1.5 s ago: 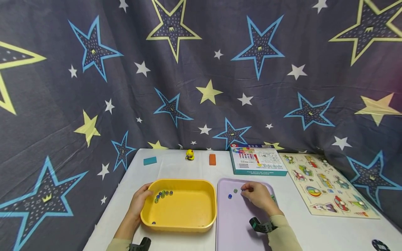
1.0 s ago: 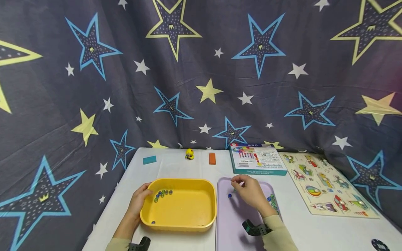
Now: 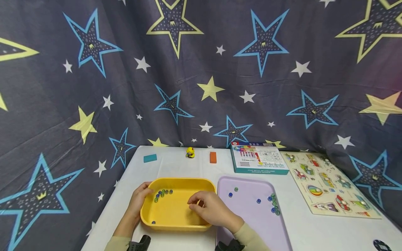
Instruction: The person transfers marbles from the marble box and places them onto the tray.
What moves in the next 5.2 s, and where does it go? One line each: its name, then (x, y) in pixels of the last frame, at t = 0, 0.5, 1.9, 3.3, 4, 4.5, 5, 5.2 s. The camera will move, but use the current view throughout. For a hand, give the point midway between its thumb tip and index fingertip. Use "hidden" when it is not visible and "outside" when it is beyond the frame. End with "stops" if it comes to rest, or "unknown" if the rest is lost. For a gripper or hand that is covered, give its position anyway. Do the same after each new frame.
blue glass marble: (153, 222) (153, 222) hidden hidden hidden (173, 213) (201, 190) (216, 185)
right hand: (194, 207) (179, 219) (163, 225) (164, 225) (166, 224) (178, 215) (206, 191) (219, 185)

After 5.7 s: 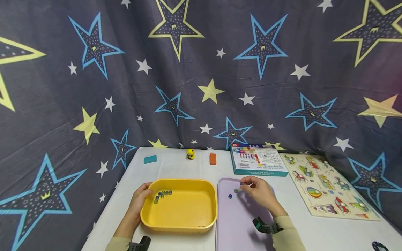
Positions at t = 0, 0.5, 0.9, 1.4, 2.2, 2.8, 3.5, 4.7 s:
blue glass marble: (242, 183) (240, 190) (241, 192) (241, 191) (253, 200) (253, 200) hidden hidden
right hand: (246, 186) (247, 193) (247, 194) (248, 193) (212, 194) (182, 206) (167, 205) (160, 205)

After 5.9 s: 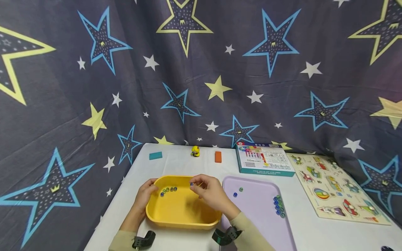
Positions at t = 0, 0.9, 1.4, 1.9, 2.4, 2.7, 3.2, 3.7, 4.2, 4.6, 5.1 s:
blue glass marble: (192, 184) (240, 175) (248, 182) (250, 185) stops
right hand: (196, 186) (245, 176) (253, 183) (256, 187) (257, 187) (248, 179) (203, 192) (174, 206) (164, 218) (162, 219) (162, 221)

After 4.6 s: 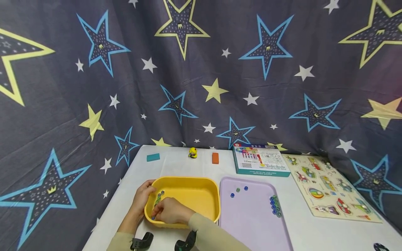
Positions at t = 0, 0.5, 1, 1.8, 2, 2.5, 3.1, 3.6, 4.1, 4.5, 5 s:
blue glass marble: (153, 218) hidden hidden hidden hidden (220, 180) (241, 182) (244, 189) (243, 191) (243, 191) (250, 193)
right hand: (160, 220) (160, 222) (165, 224) (182, 206) (194, 199) (224, 180) (244, 184) (250, 191) (249, 193) (250, 192) (243, 176)

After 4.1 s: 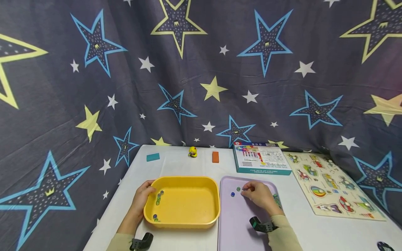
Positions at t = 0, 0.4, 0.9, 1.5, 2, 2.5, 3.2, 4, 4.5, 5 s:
blue glass marble: (242, 191) (242, 191) (253, 196) (270, 204) stops
green glass marble: hidden hidden hidden hidden hidden hidden hidden hidden (177, 204) (214, 184)
right hand: (249, 192) (250, 191) (242, 175) (179, 207) (165, 218) (161, 220) (161, 223) (162, 220) (185, 205) (219, 185)

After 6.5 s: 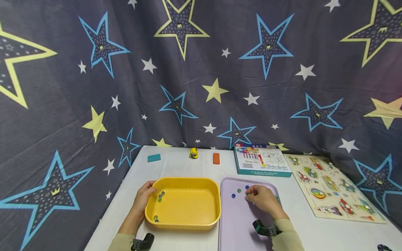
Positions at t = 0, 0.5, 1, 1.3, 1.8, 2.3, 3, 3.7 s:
green glass marble: (246, 195) (246, 194) (255, 197) (265, 200) stops
right hand: (253, 197) (255, 191) (231, 188) (199, 205) (182, 208) (170, 215) (167, 221) (166, 224)

